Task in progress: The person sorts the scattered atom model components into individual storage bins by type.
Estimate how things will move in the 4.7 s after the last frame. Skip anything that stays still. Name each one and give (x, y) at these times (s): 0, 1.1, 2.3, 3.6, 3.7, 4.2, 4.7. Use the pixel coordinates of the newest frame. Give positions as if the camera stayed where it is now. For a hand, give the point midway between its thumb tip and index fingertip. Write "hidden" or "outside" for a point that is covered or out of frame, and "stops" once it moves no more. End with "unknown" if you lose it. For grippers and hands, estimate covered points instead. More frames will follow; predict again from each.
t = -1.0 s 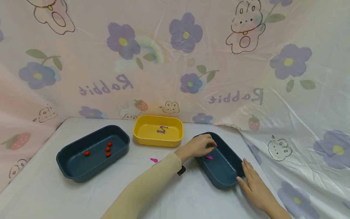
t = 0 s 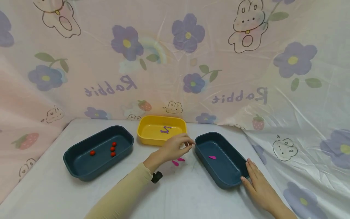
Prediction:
magenta teardrop-shaped model piece: (158, 160) (158, 160) (158, 160) (160, 157) (160, 157) (165, 150) (177, 145)
left hand: (195, 148) (158, 160) (157, 163) (159, 160) (159, 159) (164, 153) (176, 148)

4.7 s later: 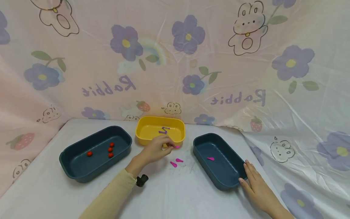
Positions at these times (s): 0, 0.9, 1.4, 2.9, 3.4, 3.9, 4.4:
magenta teardrop-shaped model piece: (177, 147) (209, 149) (213, 147) (206, 156) stops
left hand: (175, 149) (207, 151) (212, 149) (210, 147) (200, 146) (184, 150) (175, 160)

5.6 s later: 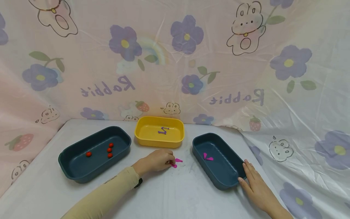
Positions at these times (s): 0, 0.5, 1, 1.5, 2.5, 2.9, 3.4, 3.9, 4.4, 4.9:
magenta teardrop-shaped model piece: (174, 165) (174, 165) (175, 163) (179, 159) (197, 153) (208, 154) (213, 148) (213, 145) (210, 149) (207, 152)
left hand: (174, 168) (174, 167) (175, 165) (178, 160) (197, 155) (207, 155) (213, 150) (213, 147) (213, 144) (210, 145)

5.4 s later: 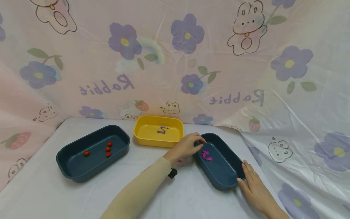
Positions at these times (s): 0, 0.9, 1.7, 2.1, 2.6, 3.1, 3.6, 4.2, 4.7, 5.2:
magenta teardrop-shaped model piece: (179, 161) (179, 161) (178, 159) (178, 159) (178, 160) (180, 155) (186, 149) (201, 144) (209, 143) (210, 141)
left hand: (206, 146) (185, 155) (181, 163) (181, 164) (181, 164) (183, 160) (190, 153) (205, 148) (211, 147) (214, 145)

